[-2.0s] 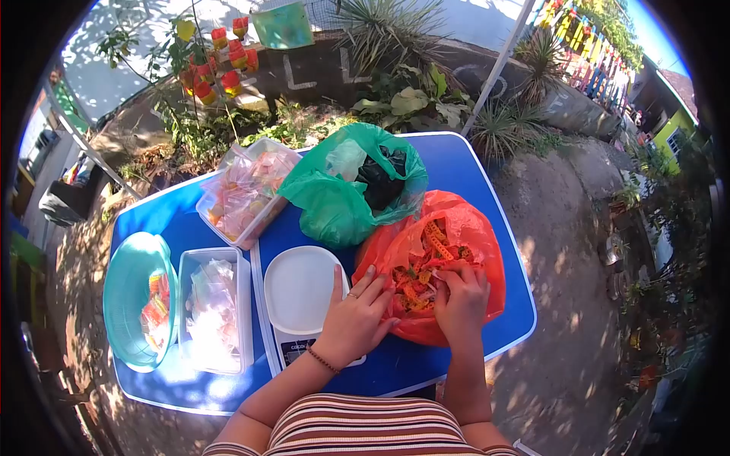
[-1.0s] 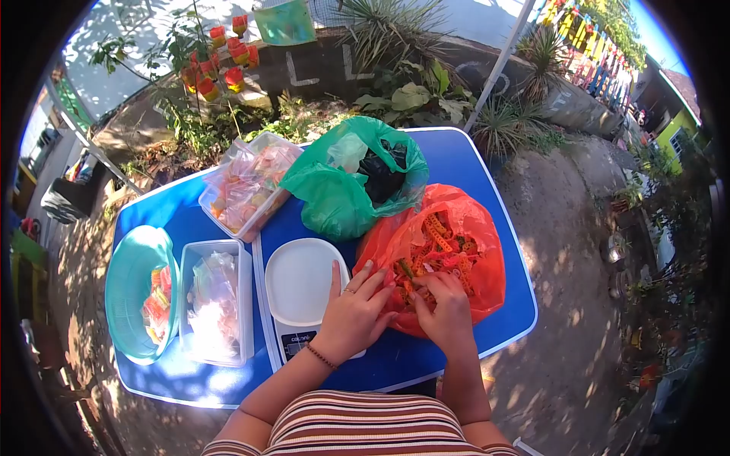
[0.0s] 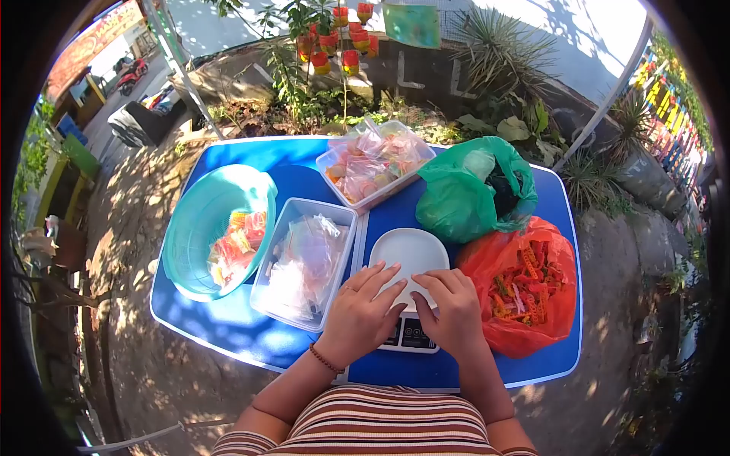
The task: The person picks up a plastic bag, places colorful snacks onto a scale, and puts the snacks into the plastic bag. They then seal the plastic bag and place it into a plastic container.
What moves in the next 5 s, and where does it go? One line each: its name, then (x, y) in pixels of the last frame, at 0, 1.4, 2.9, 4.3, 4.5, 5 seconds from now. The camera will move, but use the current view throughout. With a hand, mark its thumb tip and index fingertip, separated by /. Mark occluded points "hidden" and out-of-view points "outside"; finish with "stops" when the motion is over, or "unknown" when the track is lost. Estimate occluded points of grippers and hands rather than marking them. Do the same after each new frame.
small clear zip bag: hidden (340, 277) (472, 322) (463, 335) (463, 331) (456, 334)
green snack stick: hidden hidden (513, 285) (399, 273) stops
left hand: (400, 308)/(404, 282) (332, 281)/(329, 272) (481, 315)/(485, 308) (464, 325)/(473, 325) (462, 321)/(471, 320) (456, 323)/(465, 324)
right hand: (419, 296)/(417, 280) (359, 272)/(358, 274) (516, 296)/(522, 293) (517, 305)/(522, 293) stops

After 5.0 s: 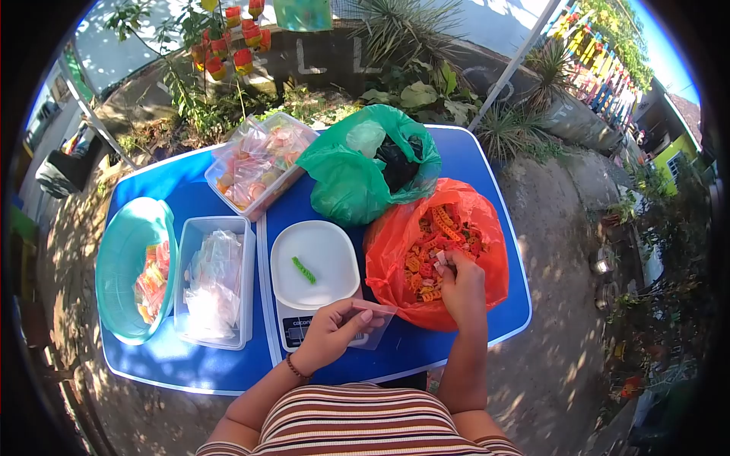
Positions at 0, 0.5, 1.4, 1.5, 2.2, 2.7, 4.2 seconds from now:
small clear zip bag: (372, 324) (364, 329) (352, 329) (345, 333) (289, 334) (288, 335) (287, 326)
white snack stick: hidden hidden (419, 246) (385, 256) (298, 272) stops
curved red snack stick: hidden hidden (393, 257) (359, 268) (301, 260) hidden (311, 258)
orange ridged snack stick: hidden hidden (405, 263) (369, 270) (303, 285) hidden (299, 286)
left hand: (368, 313)/(380, 311) (360, 318)/(376, 314) (343, 317)/(358, 313) (337, 320)/(350, 316) (279, 318)/(292, 314) (279, 318)/(291, 313) (279, 312)/(287, 304)
right hand: (439, 273)/(439, 258) (435, 250)/(429, 237) (402, 266)/(398, 259) (369, 276)/(365, 270) (317, 271)/(308, 264) (314, 274)/(310, 271) (317, 262)/(321, 259)

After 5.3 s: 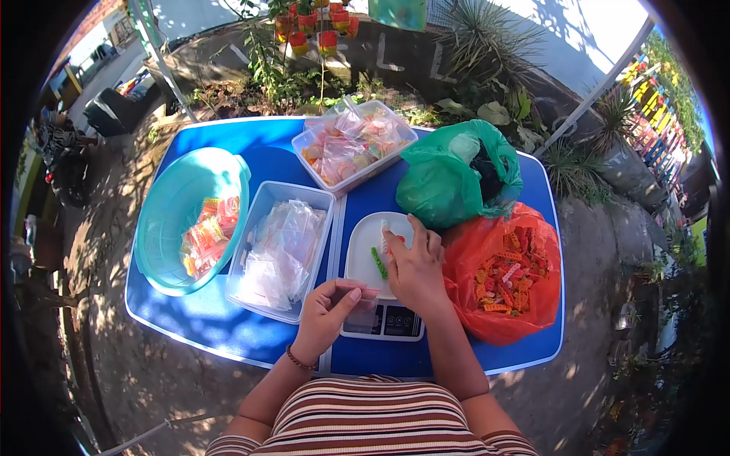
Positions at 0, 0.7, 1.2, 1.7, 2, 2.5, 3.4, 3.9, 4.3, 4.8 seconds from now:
small clear zip bag: (362, 308) (364, 306) (360, 309) (357, 312) (359, 312) (355, 312) (414, 309) (462, 312) (463, 307) (361, 309)
curved red snack stick: hidden (397, 247) (397, 247) (395, 248) (395, 246) (396, 244) (452, 271) hidden hidden hidden
left hand: (356, 292)/(364, 287) (355, 286)/(365, 281) (350, 288)/(360, 284) (349, 294)/(359, 291) (350, 292)/(360, 289) (347, 294)/(357, 291) (411, 292)/(420, 287) (461, 301)/(469, 295) (463, 295)/(471, 291) (353, 293)/(362, 286)
right hand: (396, 260)/(389, 241) (421, 298)/(419, 285) (420, 295)/(416, 286) (391, 269)/(401, 253) (403, 265)/(407, 253) (404, 249)/(406, 241) (450, 285)/(456, 283) (509, 266)/(513, 261) (504, 264)/(509, 256) (397, 256)/(403, 243)

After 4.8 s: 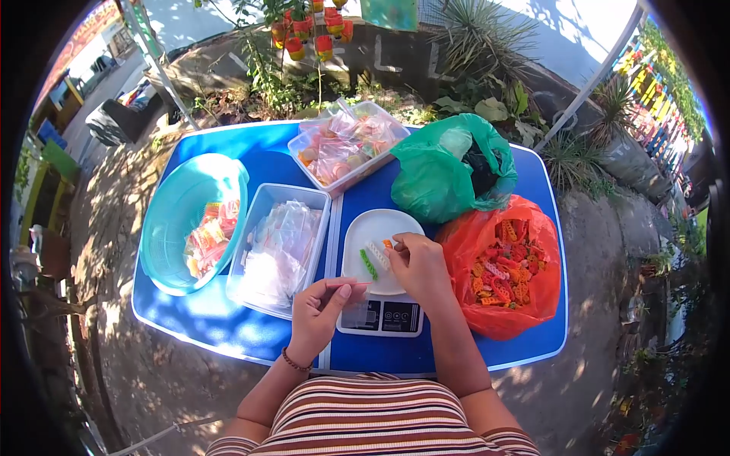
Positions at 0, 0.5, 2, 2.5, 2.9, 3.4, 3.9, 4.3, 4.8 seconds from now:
small clear zip bag: (355, 303) (351, 303) (361, 305) (362, 304) (357, 307) (355, 308) (365, 318) (363, 310) (370, 314)
green snack stick: (368, 264) (368, 264) (386, 267) (367, 293) (356, 310) (351, 314) (358, 317) (364, 318) hidden
white snack stick: (379, 255) (379, 255) (379, 255) (379, 255) (379, 255) (377, 255) (383, 300) hidden hidden
orange ridged snack stick: (388, 245) (388, 245) (388, 245) (388, 245) (388, 245) (388, 245) (388, 245) (385, 247) (391, 277)
left hand: (346, 288)/(356, 281) (341, 288)/(351, 283) (366, 304)/(361, 291) (371, 305)/(370, 287) (357, 292)/(358, 284) (357, 297)/(352, 288) (375, 313)/(373, 302) (365, 295)/(368, 289) (371, 308)/(372, 293)
right hand: (391, 251)/(397, 239) (405, 279)/(409, 266) (391, 267)/(393, 247) (377, 291)/(379, 284) (389, 265)/(392, 257) (385, 267)/(384, 262) (393, 295)/(385, 290) (392, 259)/(394, 245) (394, 283)/(411, 252)

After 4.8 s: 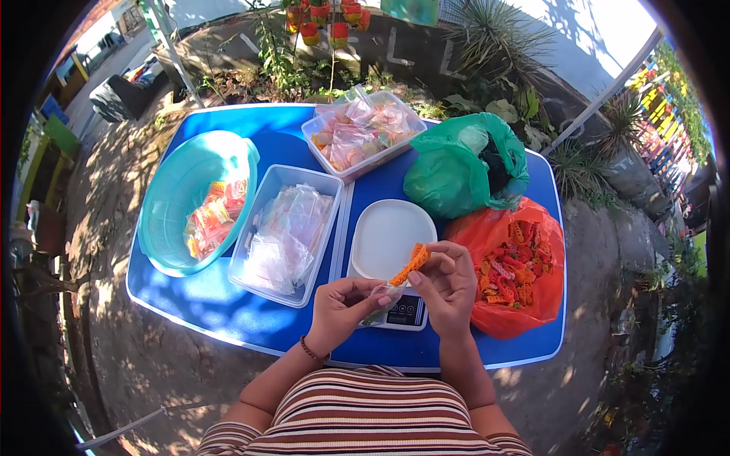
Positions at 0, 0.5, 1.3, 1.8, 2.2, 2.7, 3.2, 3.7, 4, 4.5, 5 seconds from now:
small clear zip bag: (380, 306) (386, 318) (382, 307) (382, 309) (385, 314) (387, 313) (386, 312) (390, 307) (392, 311) (398, 309) (400, 313)
orange ridged snack stick: (407, 269) (401, 294) (376, 312) hidden hidden hidden hidden hidden hidden hidden hidden
orange ridged snack stick: (417, 250) (417, 250) (416, 262) (404, 276) (394, 290) (390, 316) hidden hidden hidden hidden hidden
left hand: (382, 300)/(383, 284) (392, 312)/(394, 296) (374, 298)/(379, 289) (383, 306)/(380, 290) (384, 306)/(384, 291) (386, 302)/(388, 290) (381, 299)/(388, 292) (378, 297)/(377, 294) (387, 306)/(384, 301) (381, 310)/(384, 307) (399, 321)/(404, 307)
right hand: (409, 275)/(428, 244) (404, 309)/(404, 295) (419, 262)/(421, 252) (409, 274)/(415, 252) (403, 287)/(408, 269) (390, 302)/(389, 293) (399, 307)/(405, 299) (408, 305)/(413, 302) (402, 308)/(405, 306) (405, 309)/(410, 303) (410, 309)/(418, 305)

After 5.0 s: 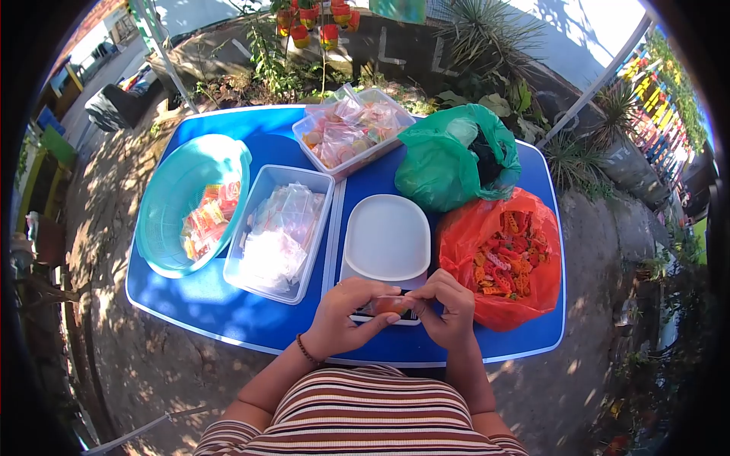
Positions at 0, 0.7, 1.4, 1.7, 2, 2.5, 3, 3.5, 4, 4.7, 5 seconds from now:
small clear zip bag: (390, 304) (268, 293) (196, 227) (201, 213) hidden hidden hidden hidden hidden hidden hidden
white digital kitchen scale: (386, 258) (386, 258) (386, 258) (386, 258) (385, 256) (386, 248) stops
left hand: (392, 314)/(397, 299) (277, 299)/(273, 278) (222, 262)/(203, 235) (306, 295)/(298, 265) (372, 330)/(389, 283) (371, 314)/(385, 263) (370, 308)/(383, 254) (372, 313)/(376, 255) (404, 304)/(415, 270) (465, 321)/(485, 299) (460, 322)/(481, 300)
right hand: (403, 302)/(410, 296) (292, 290)/(285, 283) (240, 258)/(218, 232) (313, 288)/(300, 262) (381, 315)/(386, 279) (383, 314)/(382, 273) (390, 303)/(393, 262) (387, 308)/(392, 266) (426, 295)/(428, 277) (510, 283)/(510, 276) (504, 279)/(506, 273)

